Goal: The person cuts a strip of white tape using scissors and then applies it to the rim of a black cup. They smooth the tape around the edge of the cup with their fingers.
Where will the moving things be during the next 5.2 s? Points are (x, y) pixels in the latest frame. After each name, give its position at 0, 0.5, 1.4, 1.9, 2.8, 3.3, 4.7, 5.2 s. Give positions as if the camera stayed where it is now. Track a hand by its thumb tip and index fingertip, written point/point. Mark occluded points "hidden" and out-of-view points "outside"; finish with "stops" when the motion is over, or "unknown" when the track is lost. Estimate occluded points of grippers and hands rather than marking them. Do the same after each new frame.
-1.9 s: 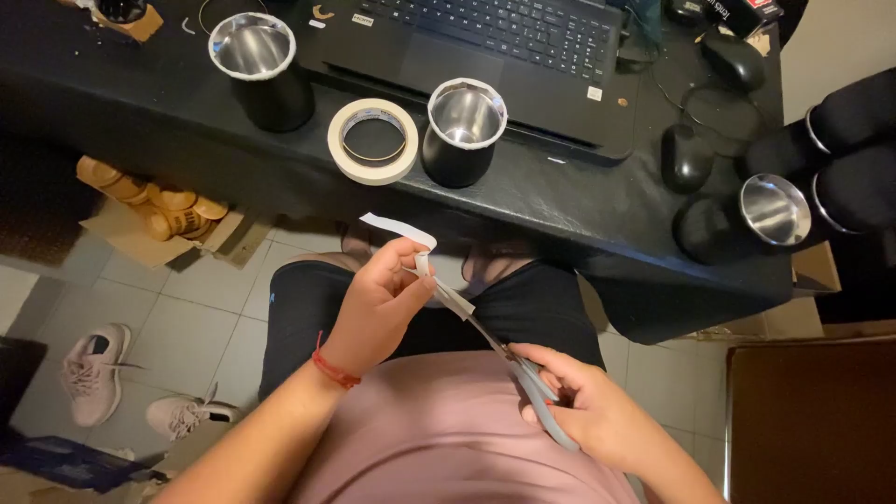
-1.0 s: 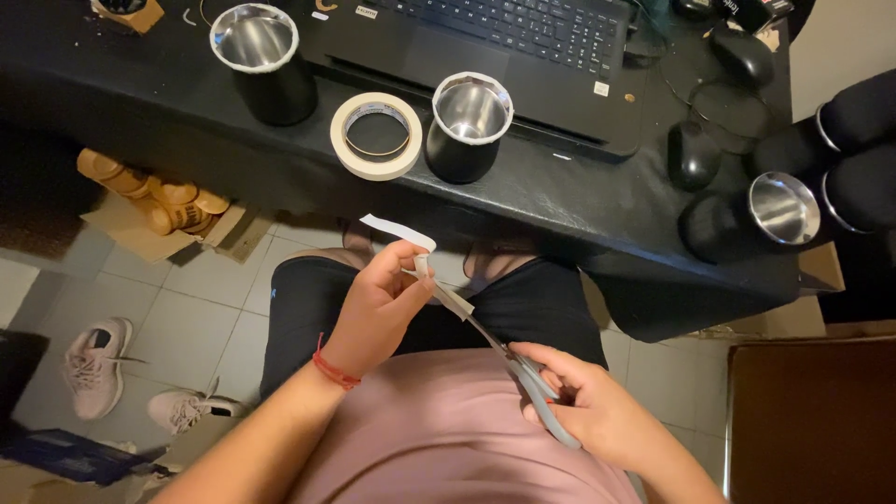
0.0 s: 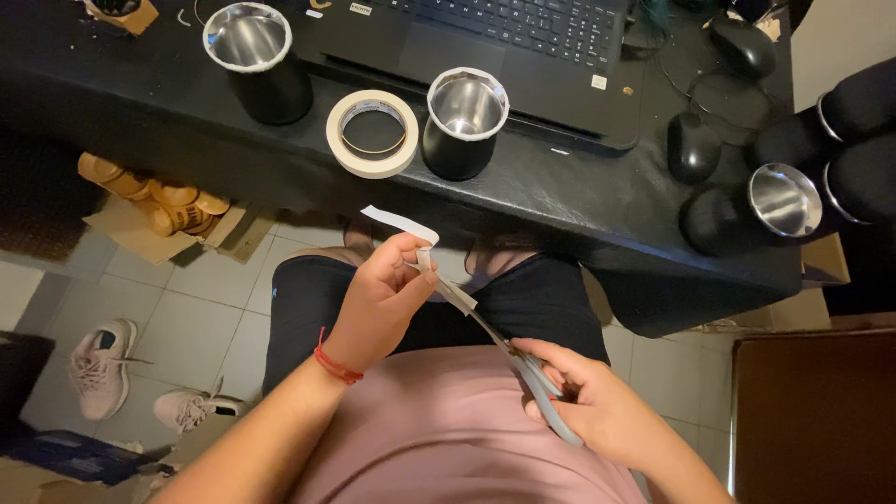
left hand: (432, 275)/(435, 250) (431, 275)/(432, 252) (428, 272)/(434, 258) (432, 272)/(434, 256) (434, 278)/(434, 252) (435, 280)/(438, 248) (427, 262)/(435, 249) (413, 249)/(431, 244)

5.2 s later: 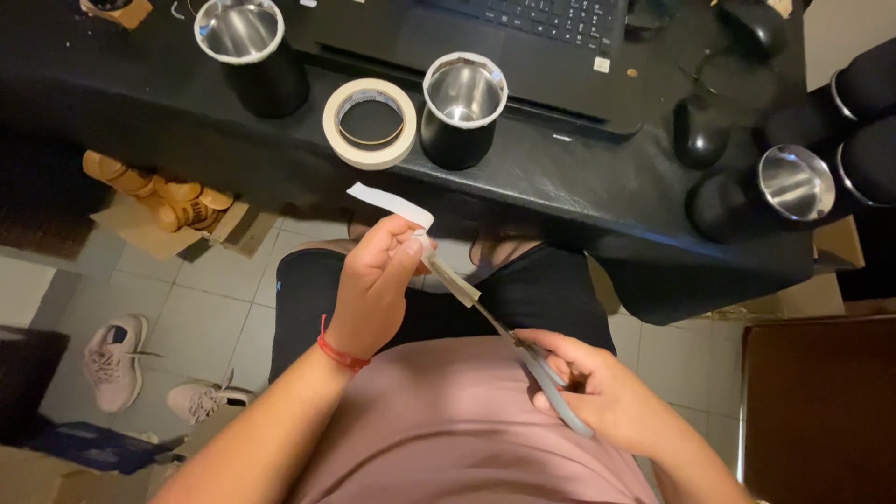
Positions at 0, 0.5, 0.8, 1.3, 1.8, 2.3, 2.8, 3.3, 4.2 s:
strip of white tape: (421, 235) (404, 221) (409, 218) (407, 220) (396, 208) (386, 199) (389, 203) (402, 207) (399, 218)
left hand: (413, 241)/(432, 235) (419, 248)/(407, 215) (432, 251)/(414, 211) (427, 256)/(415, 215) (442, 268)/(411, 219) (436, 271)/(383, 188) (439, 275)/(380, 187) (448, 282)/(396, 193) (447, 290)/(398, 207)
right hand: (532, 401)/(513, 339) (539, 403)/(517, 342) (546, 404)/(515, 339) (544, 397)/(510, 331) (553, 393)/(499, 336) (540, 379)/(497, 326) (543, 385)/(495, 324) (539, 394)/(494, 327) (529, 399)/(495, 330)

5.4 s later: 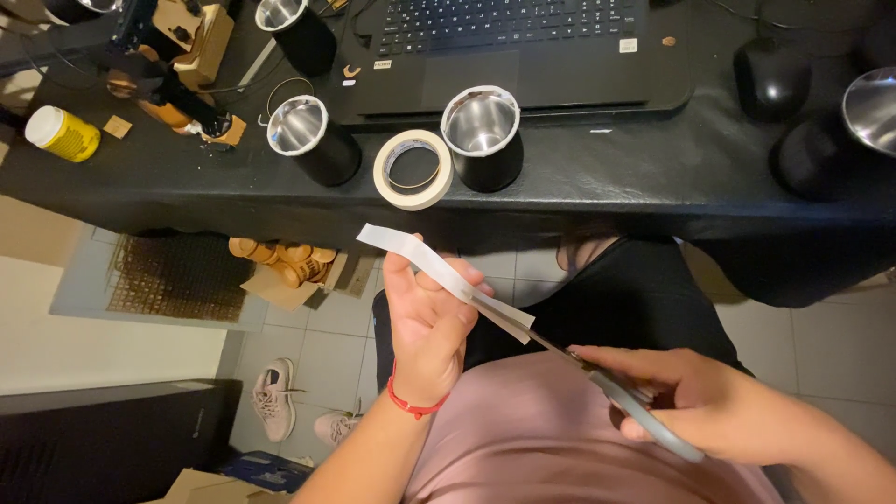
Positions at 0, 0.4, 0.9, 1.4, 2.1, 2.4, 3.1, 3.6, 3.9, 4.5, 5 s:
grey and red scissors: (580, 364) (579, 363) (596, 376) (624, 234) (766, 175) (728, 233) (721, 228) (614, 242) (623, 248) (649, 413) (627, 397)
strip of white tape: (437, 269) (437, 270) (430, 266) (536, 330) (509, 267) (480, 270) (440, 265) (457, 240) (474, 244) (435, 248) (413, 234)
left hand: (468, 307)/(419, 245) (469, 312)/(413, 250) (443, 305)/(401, 250) (528, 382)/(540, 368) (543, 345)/(565, 343) (492, 285)/(514, 277) (473, 295)/(473, 285) (519, 306)/(501, 275) (515, 311)/(502, 284) (449, 276)/(480, 276) (439, 266)/(458, 266)
right hand: (618, 430)/(570, 350) (612, 430)/(571, 351) (630, 450)/(563, 355) (602, 352)/(590, 250) (600, 286)/(657, 196) (589, 302)/(639, 231) (615, 292)/(659, 239) (552, 320)/(572, 257) (568, 303)/(588, 249) (666, 497)/(671, 473) (667, 468)/(583, 383)

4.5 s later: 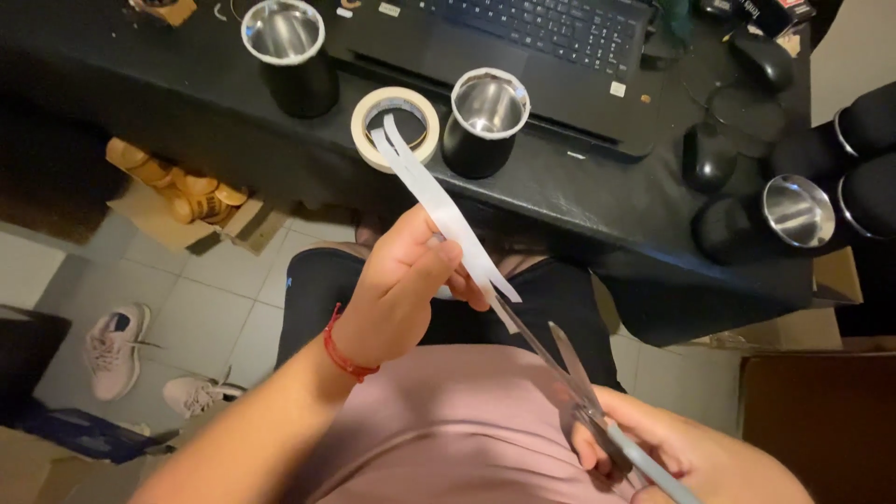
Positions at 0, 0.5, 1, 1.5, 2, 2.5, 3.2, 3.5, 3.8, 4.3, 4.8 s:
grey and red scissors: (591, 409) (582, 392) (571, 382) (544, 349) (546, 355) (525, 343) (529, 349) (533, 350) (531, 352) (523, 355) (524, 354)
strip of white tape: (445, 213) (420, 193) (429, 199) (426, 223) (418, 231) (419, 247) (417, 265) (418, 266) (421, 274) (437, 282) (437, 284)
left hand: (457, 244)/(479, 254) (443, 232)/(452, 239) (447, 243)/(460, 254) (428, 246)/(451, 255) (439, 266)/(445, 285) (434, 279)/(428, 307) (435, 294)/(419, 326) (435, 297)/(404, 333) (434, 300)/(398, 333) (431, 288)/(437, 316) (434, 291)/(435, 315)
right hand: (602, 482)/(595, 463) (622, 454)/(533, 375) (612, 460)/(532, 365) (568, 420)/(502, 330) (608, 438)/(497, 342) (553, 421)/(489, 327) (560, 428)/(490, 334) (575, 420)/(486, 351) (569, 426)/(490, 365) (530, 421)/(495, 336) (538, 423)/(498, 338)

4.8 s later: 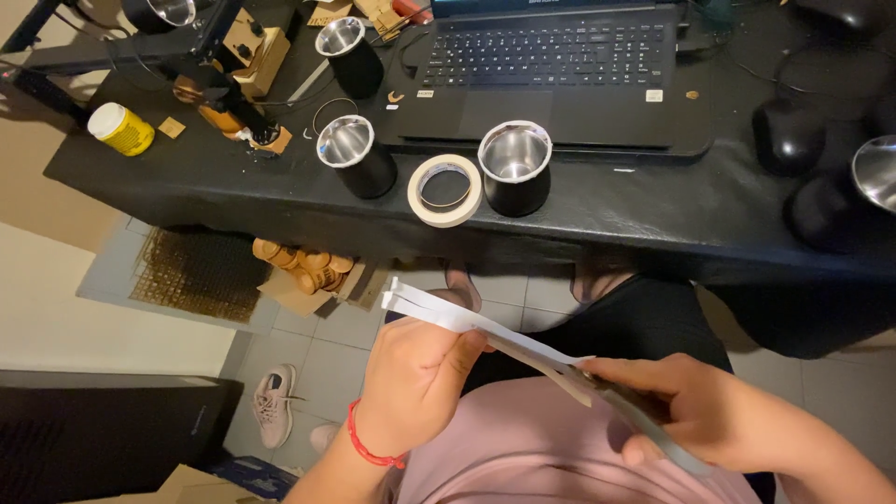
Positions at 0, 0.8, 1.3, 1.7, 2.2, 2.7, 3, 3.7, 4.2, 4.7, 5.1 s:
grey and red scissors: (591, 381) (620, 393) (624, 395) (614, 395) (604, 391) (602, 391) (602, 391) (640, 305) (690, 287) (658, 211) (640, 196)
strip of white tape: (476, 325) (483, 333) (484, 333) (486, 333) (492, 335) (490, 332) (491, 329) (516, 286) (562, 308) (428, 333) (502, 336)
left hand: (470, 331)/(481, 352) (486, 343)/(499, 368) (488, 345)/(505, 366) (487, 346)/(499, 365) (500, 351)/(495, 387) (502, 348)/(505, 376) (504, 347)/(510, 378) (490, 328)/(479, 375) (521, 370)/(472, 364) (410, 342)/(356, 371) (481, 336)/(423, 342)
right hand: (611, 453)/(567, 367) (640, 459)/(594, 369) (649, 464)/(595, 374) (649, 466)/(582, 377) (631, 458)/(566, 378) (622, 456)/(561, 384) (620, 457)/(569, 378) (644, 387)/(620, 305) (677, 369)/(689, 272) (715, 250)/(675, 194) (673, 234)/(647, 179)

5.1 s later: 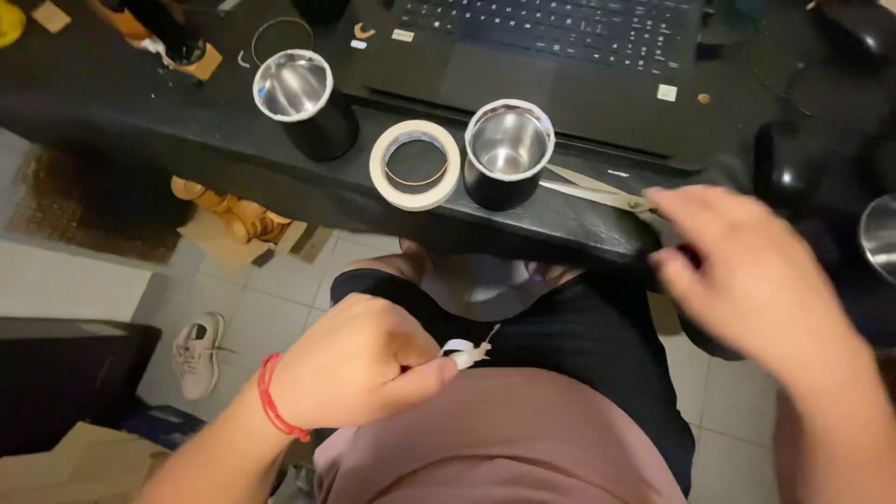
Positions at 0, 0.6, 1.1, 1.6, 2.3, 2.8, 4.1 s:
strip of white tape: (468, 351) (476, 303) (524, 307) (552, 255) (566, 255) hidden hidden
left hand: (448, 361)/(379, 366) (444, 295)/(383, 311) (476, 286)/(413, 298) (536, 265)/(482, 285) (464, 265)/(430, 294) (361, 298)/(355, 309) (144, 391)/(149, 386)
right hand: (668, 261)/(652, 193) (529, 295)/(511, 296) (598, 317)/(566, 290) (595, 223)/(629, 242) (596, 229)/(621, 204) (564, 11)/outside outside

